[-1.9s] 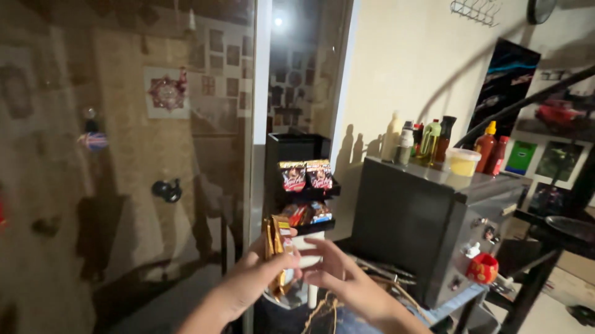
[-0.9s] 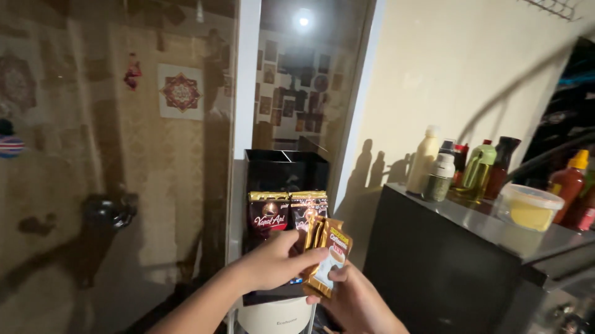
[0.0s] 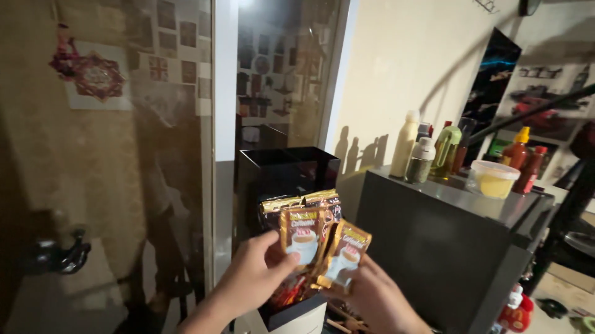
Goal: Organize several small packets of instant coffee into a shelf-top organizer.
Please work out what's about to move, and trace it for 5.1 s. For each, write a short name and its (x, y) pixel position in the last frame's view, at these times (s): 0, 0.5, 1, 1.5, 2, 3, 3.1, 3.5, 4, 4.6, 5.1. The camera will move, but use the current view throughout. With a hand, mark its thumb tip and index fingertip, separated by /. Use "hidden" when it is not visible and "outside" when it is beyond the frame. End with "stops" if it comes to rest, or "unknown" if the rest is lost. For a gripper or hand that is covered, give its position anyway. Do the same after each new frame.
stack of brown Coffeemix packets: (302, 238) (292, 223) (299, 232) (295, 237) (292, 234) (293, 229) (293, 230) (295, 232) (301, 235) (301, 235) hidden
gold-brown Coffeemix packets: (344, 257) (341, 211) (320, 225) (323, 226) (329, 224) (332, 222) (330, 222) (329, 224) (332, 221) hidden hidden
left hand: (299, 256)/(296, 253) (289, 235)/(279, 231) (288, 246)/(281, 228) (293, 233)/(290, 219) (288, 228)/(285, 216) (289, 248)/(285, 208) (288, 248)/(284, 209) (297, 237)/(280, 207) (217, 266)/(207, 257) unknown
right hand: (352, 270)/(339, 243) (350, 221)/(341, 200) (336, 236)/(335, 216) (332, 235)/(333, 209) (337, 226)/(342, 219) (339, 238)/(330, 201) (340, 243)/(329, 207) (341, 252)/(328, 210) (343, 226)/(339, 208) outside unknown

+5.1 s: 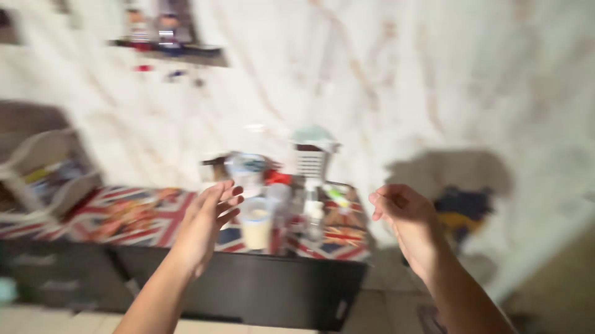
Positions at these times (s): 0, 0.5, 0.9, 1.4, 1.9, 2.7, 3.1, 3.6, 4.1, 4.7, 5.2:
single brown Coffeemix packet: hidden hidden hidden hidden hidden (146, 219) (146, 219) (152, 218) (142, 173) (271, 152) outside
single brown Coffeemix packet: hidden hidden (143, 199) (143, 199) (143, 199) (144, 199) (145, 205) (165, 186) (172, 157) (324, 196) hidden
left hand: (216, 186)/(233, 184) (44, 212)/(68, 208) (61, 213)/(74, 212) (112, 216)/(110, 221) (151, 212)/(134, 215) (96, 234)/(81, 238) (119, 228)/(107, 224) (156, 227)/(149, 213) (142, 164)/(150, 167) (286, 140)/(286, 151) outside/(589, 317)
right hand: (380, 200)/(376, 196) (241, 169)/(241, 172) (193, 167)/(188, 171) (180, 185)/(179, 190) (187, 201)/(187, 206) (149, 204)/(155, 195) (154, 219)/(153, 200) (163, 196)/(171, 189) (177, 163)/(183, 163) (342, 188)/(343, 194) unknown

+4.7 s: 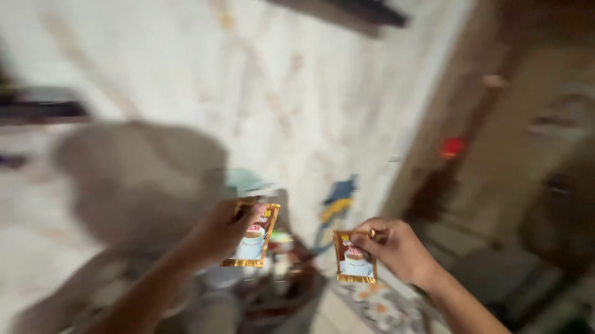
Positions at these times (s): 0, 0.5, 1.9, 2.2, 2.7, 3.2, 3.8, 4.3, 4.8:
single brown Coffeemix packet: (251, 235) (588, 252) outside outside outside outside outside outside outside
single brown Coffeemix packet: (355, 257) outside outside outside outside outside outside outside outside
left hand: (262, 210)/(258, 223) (557, 251)/(538, 250) outside outside outside outside outside outside outside
right hand: (356, 238)/(354, 242) outside outside outside outside outside outside outside outside

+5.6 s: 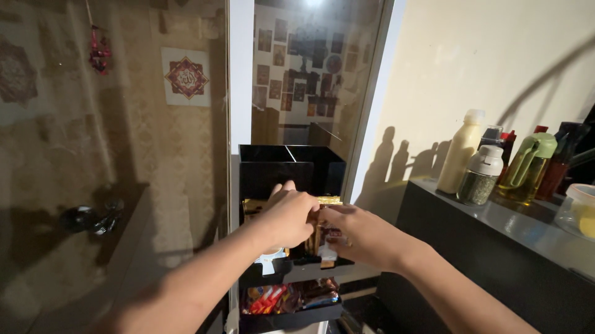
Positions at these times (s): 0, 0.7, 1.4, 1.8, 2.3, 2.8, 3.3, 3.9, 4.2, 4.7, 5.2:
single brown Coffeemix packet: (329, 238) (323, 235) (331, 233) (376, 206) (276, 229) (269, 246) (272, 236) (272, 230) (271, 231) (272, 227) (274, 236)
left hand: (305, 228)/(308, 222) (307, 217)/(311, 210) (309, 220)/(311, 212) (273, 219)/(266, 213) (254, 229)/(259, 216) (258, 227)/(260, 225) (253, 232)/(247, 212) (249, 222)/(252, 207) (252, 231)/(253, 216) (256, 227)/(252, 205) (259, 230)/(256, 212)
right hand: (328, 247)/(317, 222) (323, 248)/(324, 230) (341, 224)/(334, 214) (393, 190)/(386, 192) (296, 216)/(288, 209) (278, 234)/(277, 226) (280, 231)/(283, 212) (270, 257)/(266, 226) (271, 256)/(268, 229) (276, 266)/(266, 235) (325, 243)/(321, 216)

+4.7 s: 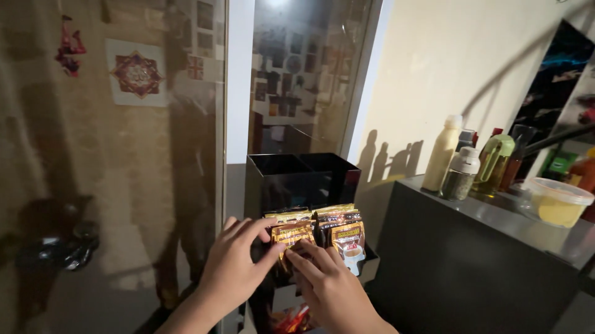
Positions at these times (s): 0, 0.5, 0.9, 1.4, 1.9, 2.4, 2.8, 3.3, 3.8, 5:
left hand: (281, 245)/(273, 222) (283, 249)/(276, 229) (221, 277)/(214, 261) unknown
right hand: (302, 284)/(289, 252) (350, 254)/(343, 227) (330, 249)/(322, 229) outside unknown

